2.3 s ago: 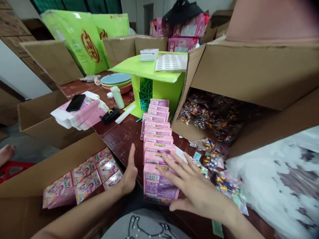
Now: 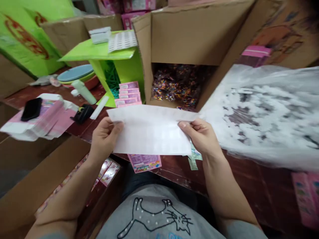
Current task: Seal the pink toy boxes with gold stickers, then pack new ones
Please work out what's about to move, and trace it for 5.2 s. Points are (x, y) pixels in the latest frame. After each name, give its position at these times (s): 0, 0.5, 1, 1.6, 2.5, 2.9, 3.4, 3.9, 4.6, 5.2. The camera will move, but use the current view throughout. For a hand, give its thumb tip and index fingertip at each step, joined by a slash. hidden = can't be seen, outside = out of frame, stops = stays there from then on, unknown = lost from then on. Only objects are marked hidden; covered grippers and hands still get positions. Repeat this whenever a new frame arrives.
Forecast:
sheet of gold stickers: (152, 131) (197, 180) (160, 174) (151, 169) (148, 165) (144, 165) (139, 163) (135, 169) (130, 159) (126, 154)
right hand: (179, 124)/(176, 120) (317, 160)/(239, 144) (166, 182)/(170, 180) (169, 164)/(173, 164) (165, 155)/(167, 156) (163, 155)/(169, 158) (168, 154)/(166, 143) (160, 146)/(161, 147) (146, 147)/(143, 146) (140, 132)/(142, 131)

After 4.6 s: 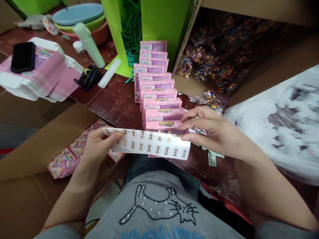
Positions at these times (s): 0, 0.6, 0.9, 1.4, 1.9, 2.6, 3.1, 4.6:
sheet of gold stickers: (149, 143) (146, 138) (148, 132) (147, 129) (148, 122) (154, 119) (150, 115) (153, 102)
left hand: (125, 134)/(120, 134) (124, 128)/(121, 129) (127, 121)/(123, 123) (126, 117)/(122, 119) (126, 113)/(123, 113) (131, 108)/(128, 110) (129, 105)/(125, 112) (129, 88)/(130, 101)
right hand: (180, 137)/(174, 134) (165, 113)/(166, 112) (171, 124)/(172, 125) (164, 104)/(168, 106) (161, 101)/(159, 104) (163, 105)/(161, 102) (160, 93)/(165, 94) (157, 82)/(156, 79)

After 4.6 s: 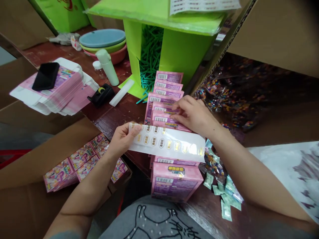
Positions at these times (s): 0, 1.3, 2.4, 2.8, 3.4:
sheet of gold stickers: (166, 142) (175, 124) (175, 114) (172, 113) (173, 110)
left hand: (144, 126)/(141, 134) (151, 106)/(147, 119) (154, 96)/(150, 107) (151, 97)/(147, 108) (150, 93)/(148, 106)
right hand: (171, 115)/(171, 112) (166, 103)/(168, 107) (168, 89)/(169, 91) (167, 87)/(168, 82) (162, 82)/(164, 85)

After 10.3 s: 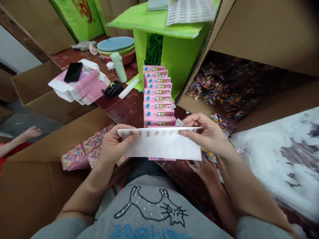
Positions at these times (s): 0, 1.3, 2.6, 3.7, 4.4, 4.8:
sheet of gold stickers: (160, 143) (154, 140) (143, 157) (144, 146) (148, 137) (149, 134)
left hand: (139, 134)/(133, 131) (130, 124)/(127, 129) (124, 139)/(119, 144) (127, 130)/(125, 135) (132, 121)/(130, 125) (133, 118)/(130, 124)
right hand: (178, 132)/(180, 126) (177, 125)/(178, 132) (174, 145)/(173, 146) (165, 122)/(168, 124) (163, 122)/(165, 124) (158, 110)/(159, 107)

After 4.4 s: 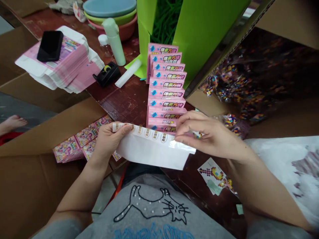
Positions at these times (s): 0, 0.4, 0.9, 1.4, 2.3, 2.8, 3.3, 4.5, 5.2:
sheet of gold stickers: (153, 146) (154, 143) (159, 137) (159, 132) (164, 127) (162, 122) (165, 116) (168, 105) (174, 102)
left hand: (133, 126)/(129, 129) (134, 122)/(130, 127) (138, 115)/(134, 119) (138, 111)/(135, 116) (142, 107)/(138, 113) (133, 97)/(136, 109) (139, 91)/(132, 105) (144, 82)/(139, 94) (152, 72)/(148, 86)
right hand: (178, 137)/(179, 139) (166, 111)/(167, 108) (172, 116)/(173, 118) (167, 99)/(167, 100) (178, 93)/(176, 98) (164, 89)/(164, 87) (167, 83)/(169, 89) (167, 72)/(168, 75) (165, 61)/(167, 68)

